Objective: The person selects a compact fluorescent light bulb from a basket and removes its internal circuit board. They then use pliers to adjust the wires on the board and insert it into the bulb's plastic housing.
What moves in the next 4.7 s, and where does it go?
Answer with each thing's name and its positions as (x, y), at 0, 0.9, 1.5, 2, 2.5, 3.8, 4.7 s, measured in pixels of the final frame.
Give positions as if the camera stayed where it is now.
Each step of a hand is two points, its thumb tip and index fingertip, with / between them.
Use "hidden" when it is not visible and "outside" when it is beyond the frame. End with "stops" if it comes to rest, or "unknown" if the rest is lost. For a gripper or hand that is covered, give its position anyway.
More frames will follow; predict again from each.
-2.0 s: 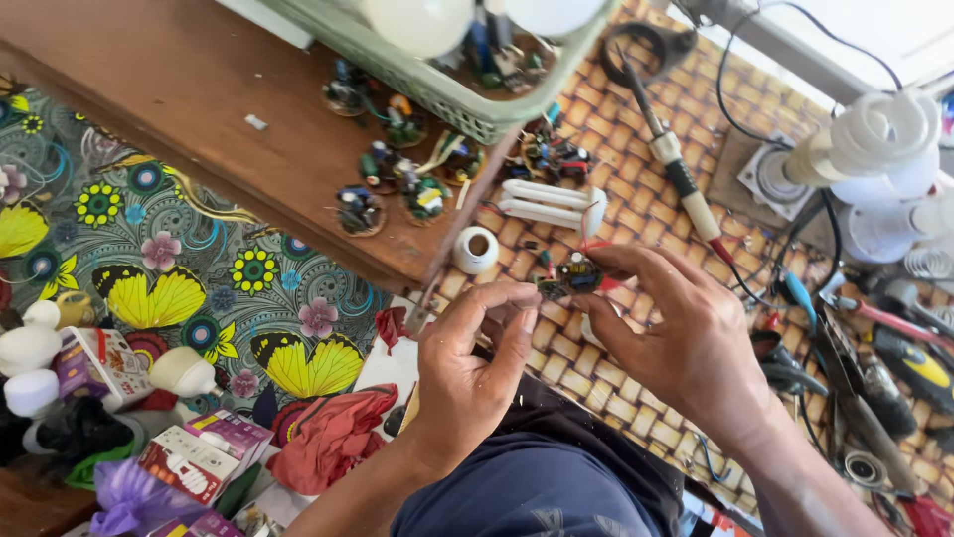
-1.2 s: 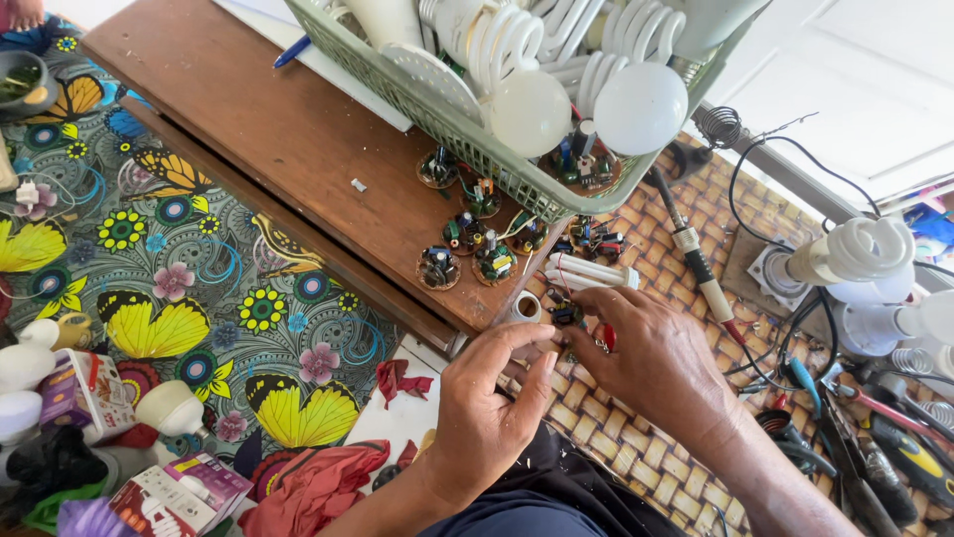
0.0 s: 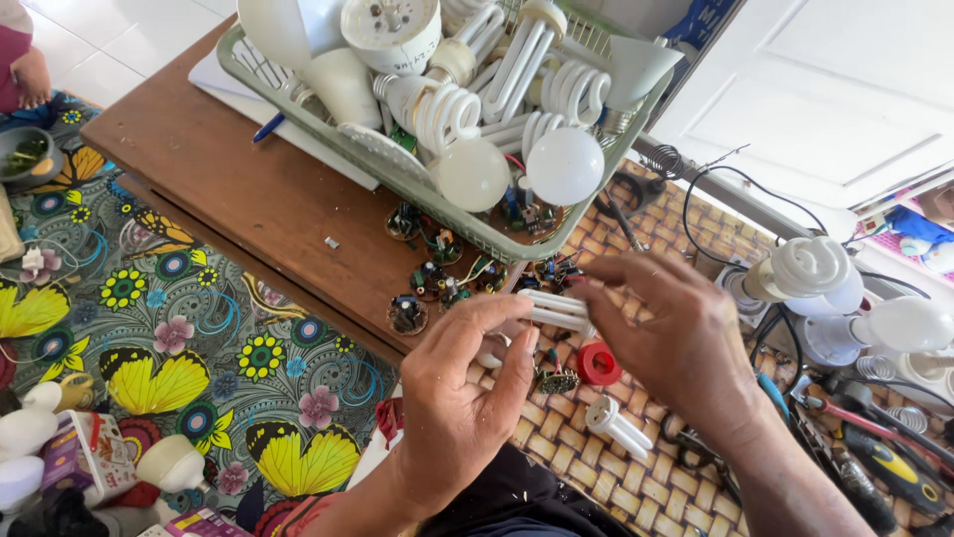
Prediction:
white globe LED bulb: (565, 166) (607, 81) (557, 49) stops
cream globe bulb: (473, 175) (473, 175) (473, 175) (520, 100) (535, 111) (557, 122) hidden
large spiral fluorescent bulb: (435, 112) (435, 112) (435, 112) (435, 112) (435, 112) (501, 87) (438, 152)
left hand: (527, 333)/(527, 305) (530, 185)/(532, 164) (470, 188)/(469, 169) (460, 199)/(457, 182) (436, 213)/(431, 194) (426, 199)/(420, 181) (303, 200)/(301, 188)
right hand: (577, 294)/(583, 274) (602, 111)/(626, 58) (512, 156)/(516, 115) (520, 147)/(542, 65) (521, 142)/(542, 60) (503, 121)/(529, 42) (396, 134)/(397, 106)

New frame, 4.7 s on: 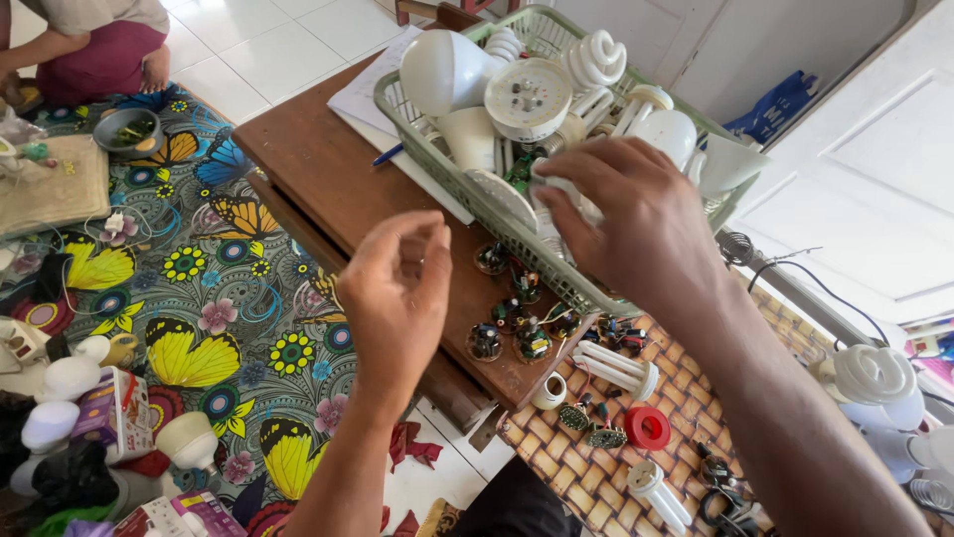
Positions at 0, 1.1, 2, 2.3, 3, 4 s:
large spiral fluorescent bulb: (560, 212) hidden hidden (574, 227) stops
large white LED bulb: (446, 72) (450, 49) (444, 69) (443, 71) (497, 38) (489, 77)
left hand: (443, 232)/(442, 221) (394, 169)/(408, 157) (401, 161)/(410, 153) (398, 155)/(405, 141) (401, 138)/(405, 130) (442, 158)/(448, 151)
right hand: (534, 192)/(540, 170) (436, 133)/(452, 133) (431, 114)/(433, 108) (409, 79)/(440, 17) (474, 52)/outside (520, 156)/(496, 99)

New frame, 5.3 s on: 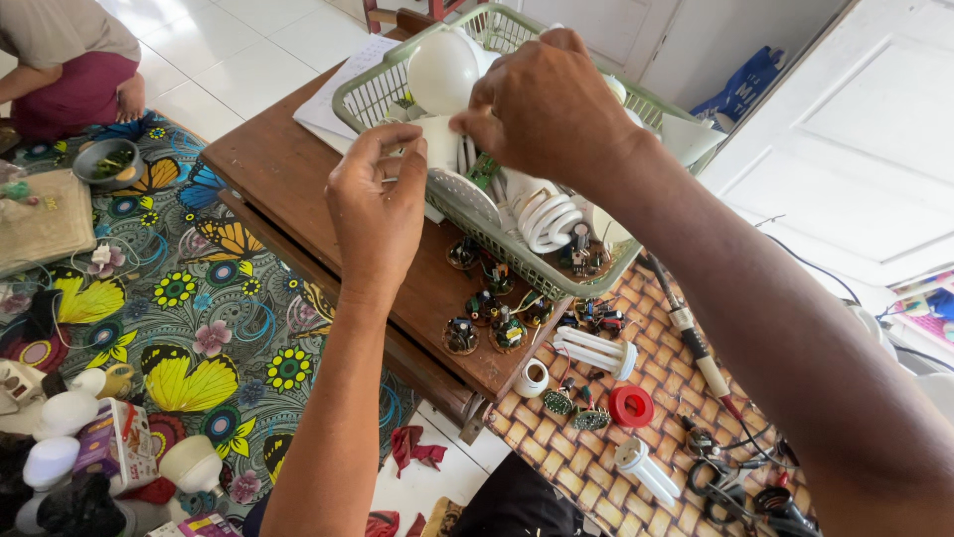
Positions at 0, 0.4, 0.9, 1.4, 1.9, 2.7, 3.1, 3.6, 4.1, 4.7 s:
round white LED plate: (464, 195) (456, 149) (450, 169) (476, 196) hidden hidden hidden hidden hidden hidden
left hand: (420, 144)/(421, 137) (410, 164)/(412, 156) (418, 186)/(420, 177) (471, 262)/(469, 249) (477, 302)/(476, 286) (436, 326)/(437, 311) (439, 333)/(441, 320) (455, 350)/(458, 338) (482, 364)/(488, 353) (495, 355)/(495, 345)
right hand: (450, 129)/(471, 123) (464, 133)/(509, 143) (445, 143)/(477, 144) unknown

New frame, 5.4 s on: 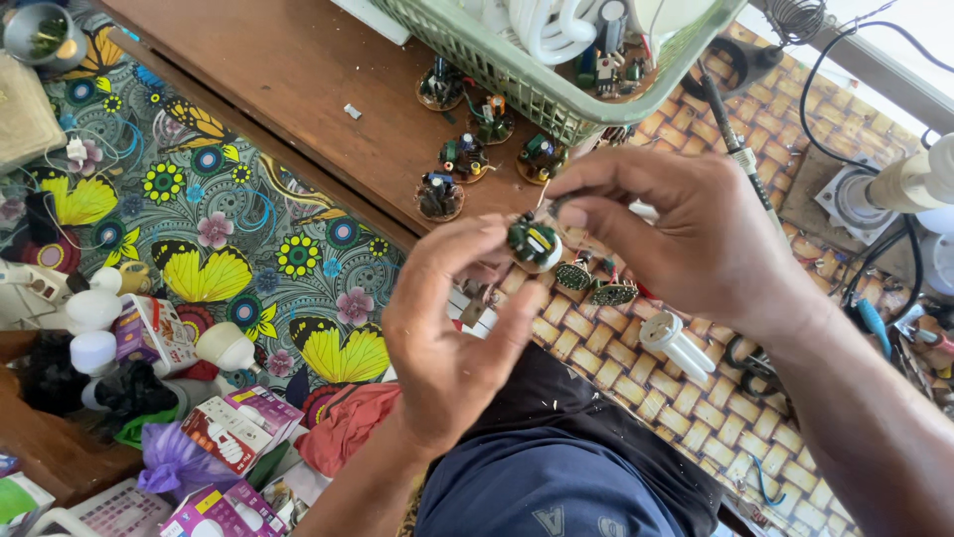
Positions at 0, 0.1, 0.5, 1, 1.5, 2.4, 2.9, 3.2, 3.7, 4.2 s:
circuit board with yellow transformer: (532, 242) (556, 252) (673, 306) (707, 340) (747, 373) (749, 415) (736, 407) (741, 408) (648, 301) (622, 270)
left hand: (529, 282)/(502, 236) (586, 302)/(534, 247) (688, 333)/(669, 280) (723, 371)/(714, 316) (743, 408)/(740, 347) (747, 442)/(760, 391) (735, 437)/(749, 389) (735, 436)/(740, 384) (654, 328)/(641, 280) (625, 292)/(608, 251)
right hand: (564, 214)/(549, 193) (594, 225)/(573, 206) (709, 293)/(683, 277) (737, 386)/(751, 344) (800, 431)/(801, 418) (823, 423)/(804, 404) (812, 424)/(795, 400) (817, 457)/(781, 388) (716, 231)/(699, 215) (620, 151)/(636, 136)

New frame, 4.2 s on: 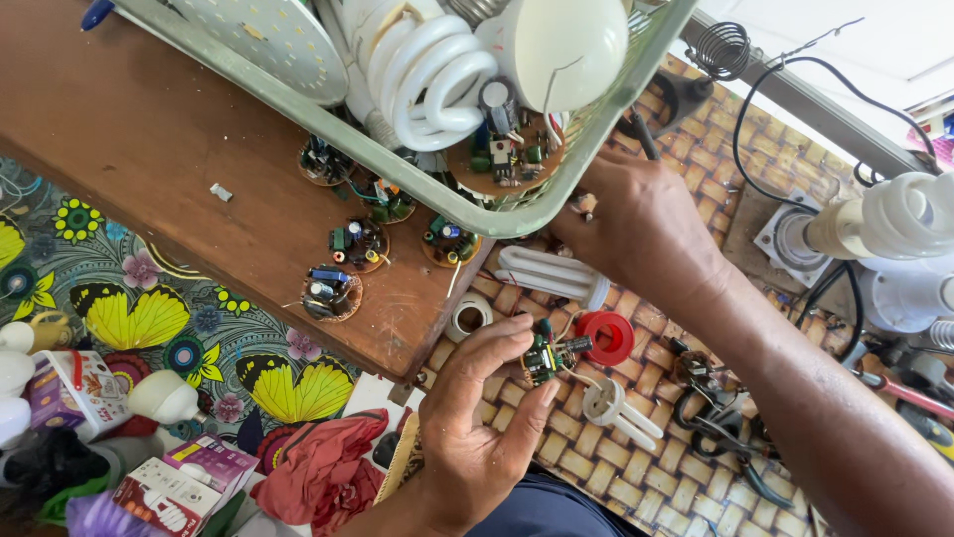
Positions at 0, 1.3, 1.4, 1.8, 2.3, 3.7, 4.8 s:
circuit board with yellow transformer: (543, 358) (523, 358) (523, 359) (529, 368) (560, 395) (563, 412) (585, 444)
small brown circuit board: (584, 204) (582, 268) (582, 264) (586, 264) stops
circuit board with orange and blue transformer: hidden hidden hidden hidden hidden (623, 407) (630, 444)
left hand: (547, 384)/(524, 339) (525, 384)/(501, 337) (527, 386)/(505, 338) (532, 403)/(507, 349) (559, 431)/(543, 378) (588, 459)/(566, 382) (629, 485)/(611, 404)
right hand: (542, 203)/(558, 185) (583, 257)/(582, 242) (594, 259)/(591, 247) (575, 270)/(571, 254) (630, 344)/(610, 313) (656, 402)/(649, 370) (686, 459)/(675, 426)

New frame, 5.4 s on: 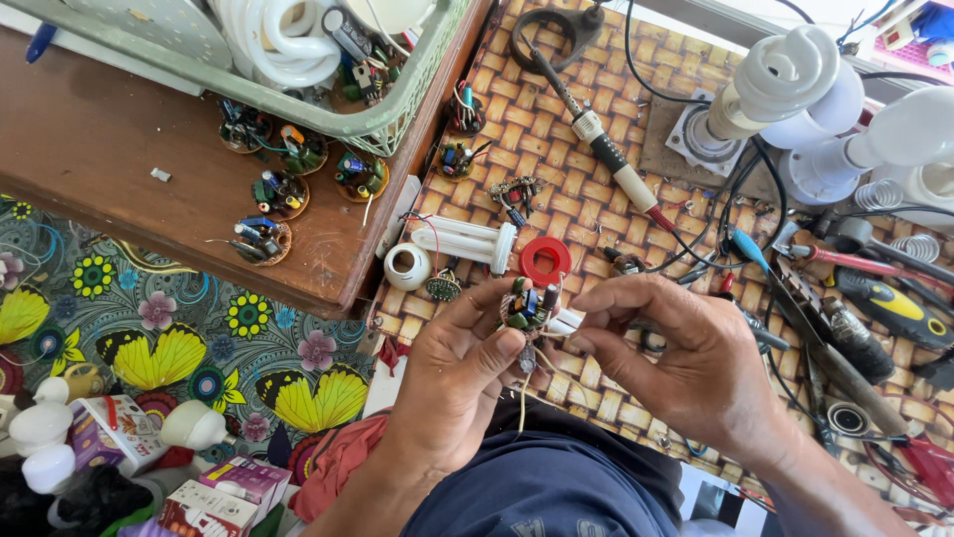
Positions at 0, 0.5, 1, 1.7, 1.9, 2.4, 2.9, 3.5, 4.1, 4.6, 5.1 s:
circuit board with yellow transformer: hidden hidden hidden (547, 306) (556, 237) (464, 193) stops
circuit board with orange and blue transformer: (526, 309) (535, 311) (521, 295) (473, 276) (451, 275) (464, 285) (550, 316) (589, 335) (588, 333) (603, 336) (626, 356)
left hand: (515, 335)/(519, 283) (525, 337)/(532, 288) (515, 322)/(514, 268) (471, 305)/(462, 256) (455, 306)/(437, 251) (466, 316)/(452, 259) (548, 348)/(540, 288) (581, 363)/(581, 310) (558, 336)/(599, 307) (585, 353)/(598, 307) (637, 391)/(623, 331)
right hand: (576, 342)/(582, 307) (606, 327)/(595, 289) (621, 308)/(612, 278) (565, 315)/(575, 293) (577, 246)/(583, 230) (483, 185)/(481, 153) (581, 323)/(566, 294) (643, 339)/(620, 318) (659, 346)/(636, 343) (665, 338)/(653, 316) (645, 359)/(634, 350)

